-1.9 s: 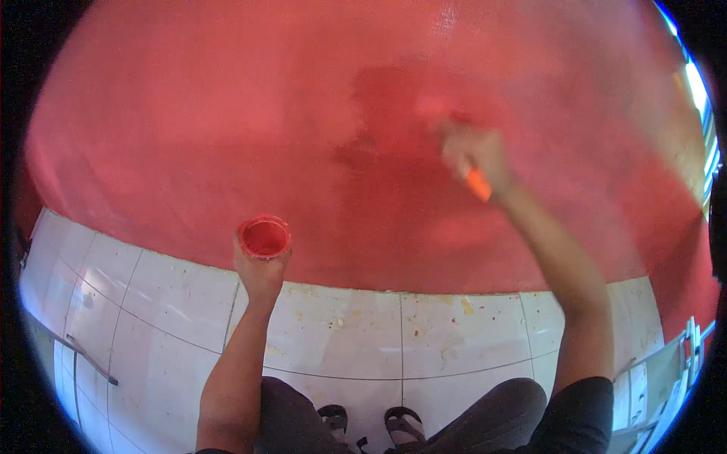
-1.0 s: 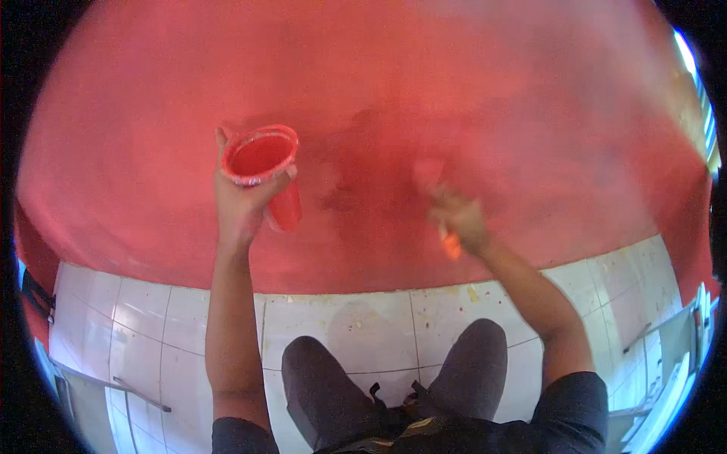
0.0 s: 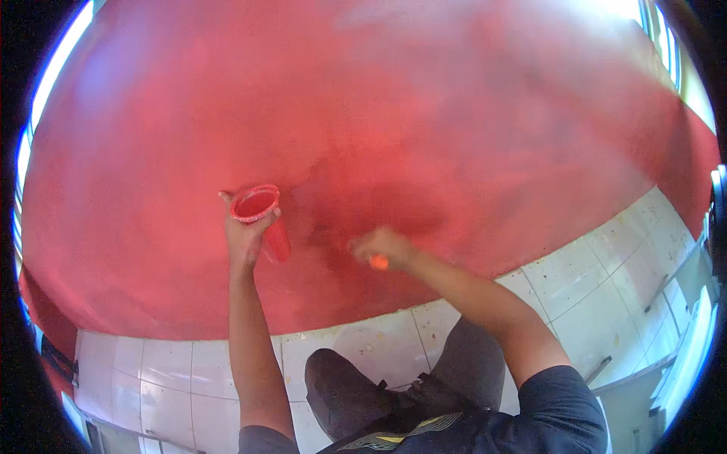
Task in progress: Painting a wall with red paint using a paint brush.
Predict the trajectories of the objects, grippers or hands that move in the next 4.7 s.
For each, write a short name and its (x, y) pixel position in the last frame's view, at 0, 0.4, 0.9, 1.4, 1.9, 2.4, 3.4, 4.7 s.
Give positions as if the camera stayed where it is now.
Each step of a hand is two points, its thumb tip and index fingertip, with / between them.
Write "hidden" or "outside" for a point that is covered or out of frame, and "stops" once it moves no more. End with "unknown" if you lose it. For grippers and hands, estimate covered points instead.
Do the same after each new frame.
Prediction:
red plastic paint cup: (261, 213) (259, 217) (259, 214) (260, 218) (255, 220) (262, 216) (265, 218) (194, 136)
orange-handled paint brush: (366, 253) (498, 25) (362, 171) (483, 137) (330, 173) (526, 212) (467, 125) (564, 218)
left hand: (278, 211)/(256, 192) (274, 212)/(256, 195) (275, 210)/(249, 191) (273, 213)/(246, 195) (271, 217)/(247, 198) (279, 211)/(252, 194) (280, 215)/(237, 194) (220, 137)/(184, 110)
right hand: (366, 259)/(365, 260) (468, 19)/(476, 20) (352, 170)/(354, 173) (470, 128)/(482, 145) (326, 182)/(324, 176) (519, 199)/(527, 212) (455, 118)/(459, 121) (567, 209)/(559, 215)

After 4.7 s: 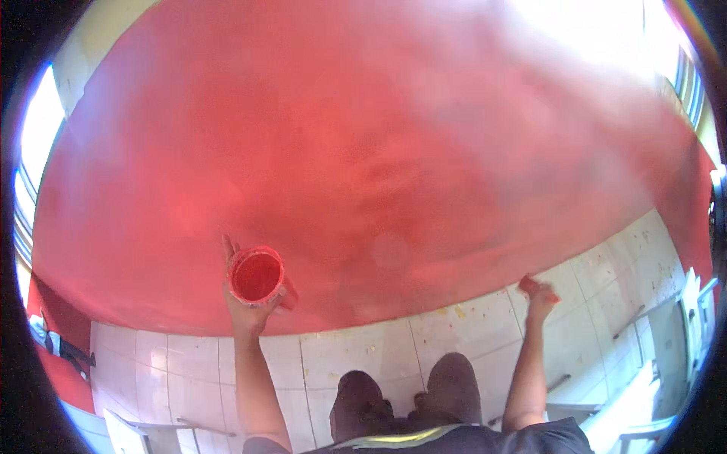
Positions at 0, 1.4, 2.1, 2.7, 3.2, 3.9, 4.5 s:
red plastic paint cup: (259, 277) (410, 300) (361, 400) (222, 358) (190, 345) (166, 340) (158, 343)
orange-handled paint brush: (537, 289) (552, 209) (464, 376) (330, 364) (154, 361) (215, 364) (476, 109)
left hand: (284, 283)/(234, 238) (472, 316)/(408, 237) (427, 411)/(353, 357) (268, 398)/(227, 317) (221, 382)/(181, 308) (203, 381)/(163, 308) (189, 366)/(150, 315)
right hand: (542, 284)/(535, 285) (531, 244)/(530, 214) (435, 416)/(448, 391) (347, 364)/(349, 332) (152, 363)/(143, 342) (205, 358)/(226, 356) (464, 104)/(470, 97)

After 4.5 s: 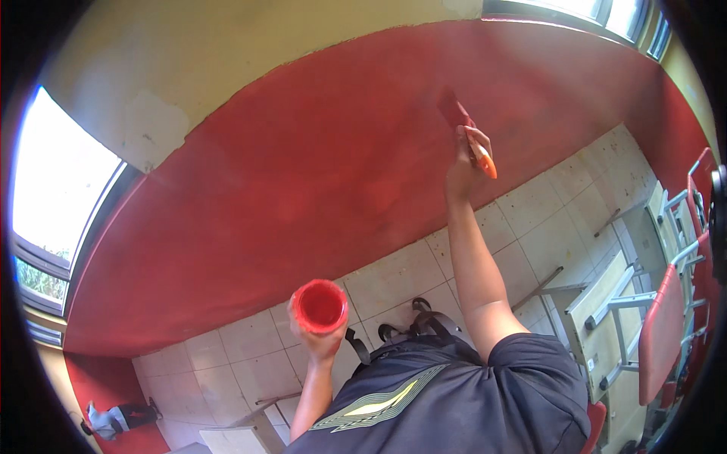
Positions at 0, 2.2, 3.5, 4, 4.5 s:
red plastic paint cup: (320, 306) (290, 307) (276, 289) (298, 290) (303, 294)
orange-handled paint brush: (469, 134) (426, 127) (371, 121) (534, 74) (431, 89)
left hand: (346, 308)/(310, 292) (314, 307)/(281, 296) (298, 292)/(269, 277) (321, 293)/(292, 279) (327, 294)/(294, 281)
right hand: (463, 130)/(466, 128) (421, 128)/(420, 135) (364, 110)/(363, 110) (526, 65)/(529, 69) (404, 86)/(409, 90)

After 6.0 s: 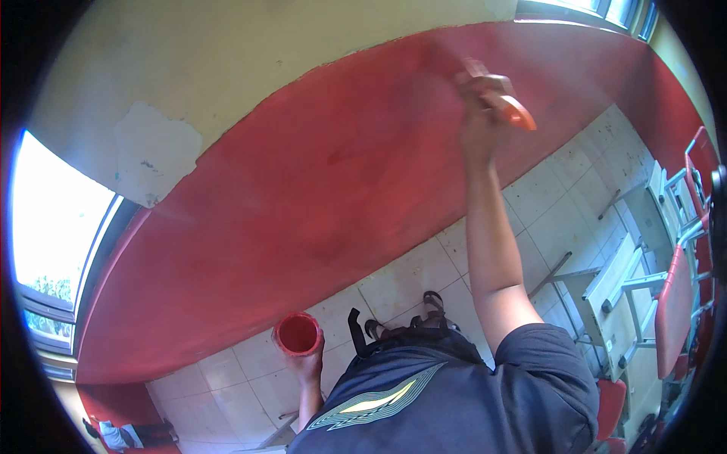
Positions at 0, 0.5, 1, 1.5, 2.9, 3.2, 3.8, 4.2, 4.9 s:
red plastic paint cup: (298, 334) (280, 329) (281, 335) (271, 332) (262, 344) (261, 348) (261, 352) stops
orange-handled paint brush: (487, 91) (328, 182) (400, 128) (439, 117) (275, 210) (313, 190) (339, 159) (192, 262) (248, 214)
left hand: (322, 332)/(286, 323) (303, 329)/(269, 318) (303, 336)/(269, 324) (294, 333)/(262, 320) (282, 345)/(251, 333) (281, 347)/(251, 338) (282, 351)/(251, 342) stops
right hand: (465, 89)/(471, 96) (321, 167)/(329, 178) (381, 113)/(386, 133) (414, 107)/(425, 125) (271, 209)/(266, 215) (305, 180)/(301, 195) (329, 144)/(330, 163) (193, 266)/(188, 262) (245, 207)/(238, 208)

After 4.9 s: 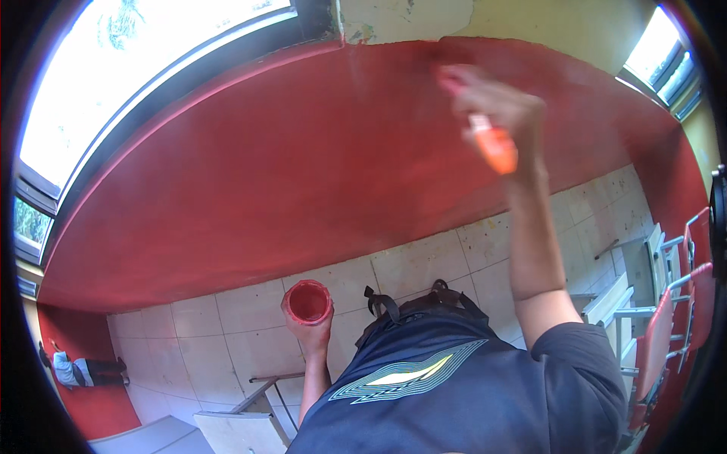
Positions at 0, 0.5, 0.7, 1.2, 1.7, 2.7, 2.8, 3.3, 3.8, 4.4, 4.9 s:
red plastic paint cup: (308, 303) (313, 303) (308, 300) (311, 293) (315, 291) (342, 285) (348, 282) (362, 289) (385, 289) (402, 282) (395, 293)
orange-handled paint brush: (475, 118) (496, 112) (604, 114) (390, 158) (549, 130) (486, 168) (498, 160) (572, 125) (601, 134) (554, 147) (536, 160)
left hand: (333, 303)/(298, 289) (338, 303)/(301, 289) (334, 299)/(298, 286) (336, 293)/(298, 279) (339, 294)/(304, 276) (369, 286)/(332, 270) (374, 285)/(337, 268) (387, 292)/(349, 275) (407, 291)/(374, 274) (421, 286)/(394, 268) (414, 296)/(385, 280)
right hand: (470, 111)/(469, 108) (488, 107)/(493, 111) (593, 107)/(592, 107) (392, 162)/(396, 158) (538, 118)/(539, 130) (478, 146)/(492, 162) (482, 143)/(501, 160) (567, 116)/(564, 122) (593, 114)/(591, 117) (549, 132)/(546, 140) (537, 154)/(532, 158)

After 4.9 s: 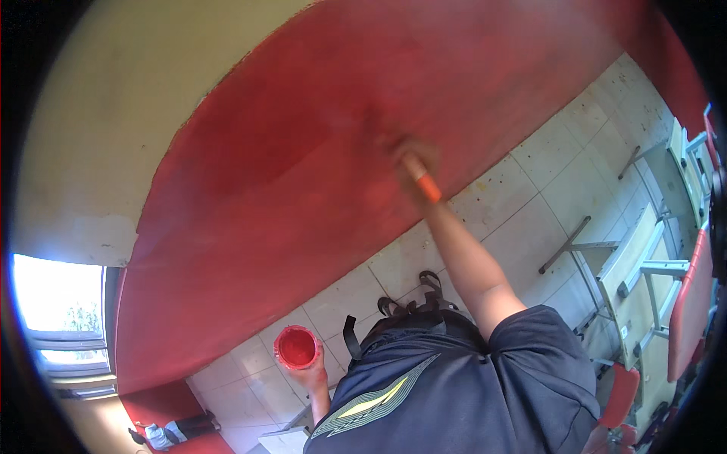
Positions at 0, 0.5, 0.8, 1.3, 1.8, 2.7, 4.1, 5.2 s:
red plastic paint cup: (298, 347) (298, 346) (299, 344) (299, 355) (291, 352) (277, 363) (250, 364) (245, 368)
orange-handled paint brush: (404, 158) (509, 89) (371, 197) (500, 99) (441, 154) (445, 137) (263, 269) (358, 197)
left hand: (320, 344)/(285, 339) (323, 342)/(284, 335) (324, 341)/(286, 335) (320, 351)/(286, 347) (313, 349)/(271, 346) (299, 357)/(259, 357) (269, 360)/(239, 356) (264, 365)/(235, 358)
right hand: (402, 149)/(397, 159) (490, 84)/(490, 91) (366, 189)/(373, 195) (488, 93)/(483, 102) (403, 144)/(409, 142) (420, 128)/(425, 134) (242, 267)/(265, 274) (340, 173)/(339, 184)

